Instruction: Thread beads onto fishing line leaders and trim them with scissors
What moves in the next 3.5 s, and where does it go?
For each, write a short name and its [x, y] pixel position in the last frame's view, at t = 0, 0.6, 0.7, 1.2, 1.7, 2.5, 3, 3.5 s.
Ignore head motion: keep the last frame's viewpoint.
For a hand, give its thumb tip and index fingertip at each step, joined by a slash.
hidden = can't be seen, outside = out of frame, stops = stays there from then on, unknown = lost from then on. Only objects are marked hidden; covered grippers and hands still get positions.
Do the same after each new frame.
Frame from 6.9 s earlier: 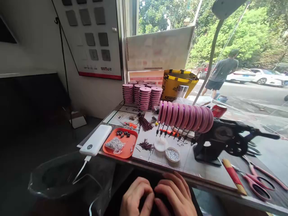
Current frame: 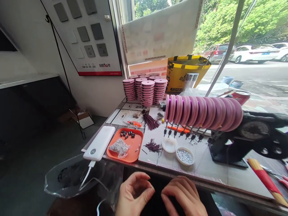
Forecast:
thin fishing line leader with small beads: [153, 191] [155, 191] [155, 191] [156, 192] [159, 189] [161, 175] [157, 165] [158, 163]
right hand: [165, 191]/[164, 198] [162, 191]/[162, 197] [162, 191]/[162, 197] [160, 192]/[161, 198] [164, 190]/[163, 194] [165, 177]/[163, 181] [159, 162]/[158, 168] [161, 162]/[161, 170]

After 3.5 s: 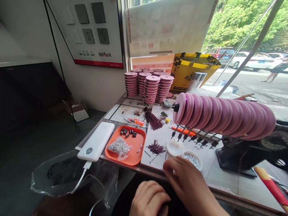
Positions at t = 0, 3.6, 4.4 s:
thin fishing line leader with small beads: [163, 168] [200, 183] [207, 183]
left hand: [162, 200]/[169, 202] [208, 189]/[197, 181] [213, 185]/[203, 187]
right hand: [166, 167]/[167, 176] [207, 184]/[206, 193] [209, 183]/[213, 196]

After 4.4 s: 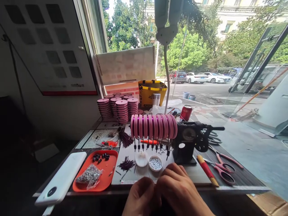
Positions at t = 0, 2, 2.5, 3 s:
thin fishing line leader with small beads: [157, 185] [159, 193] [157, 192] [159, 195]
right hand: [160, 185]/[162, 195] [162, 194]/[159, 195] [161, 193]/[158, 195] [161, 197]/[161, 200]

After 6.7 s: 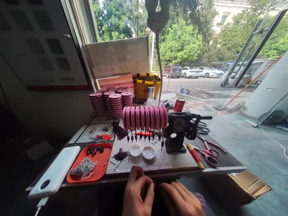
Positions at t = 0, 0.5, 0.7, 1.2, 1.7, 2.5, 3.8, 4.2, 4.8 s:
thin fishing line leader with small beads: [156, 183] [143, 171] [142, 166] [146, 165] [162, 187] [144, 172] [160, 184] [152, 171] [157, 180]
left hand: [154, 182]/[156, 190] [150, 173]/[152, 183] [146, 173]/[152, 179] [151, 178]/[157, 185] [161, 188]/[157, 187] [145, 181]/[152, 183] [158, 186]/[158, 186] [152, 175]/[157, 180] [155, 182]/[155, 182]
right hand: [166, 191]/[159, 187] [148, 172]/[148, 178] [149, 171]/[151, 173] [150, 166]/[148, 168] [167, 197]/[162, 198] [145, 171]/[142, 171] [163, 202]/[161, 205] [151, 169]/[154, 173] [159, 198]/[155, 199]

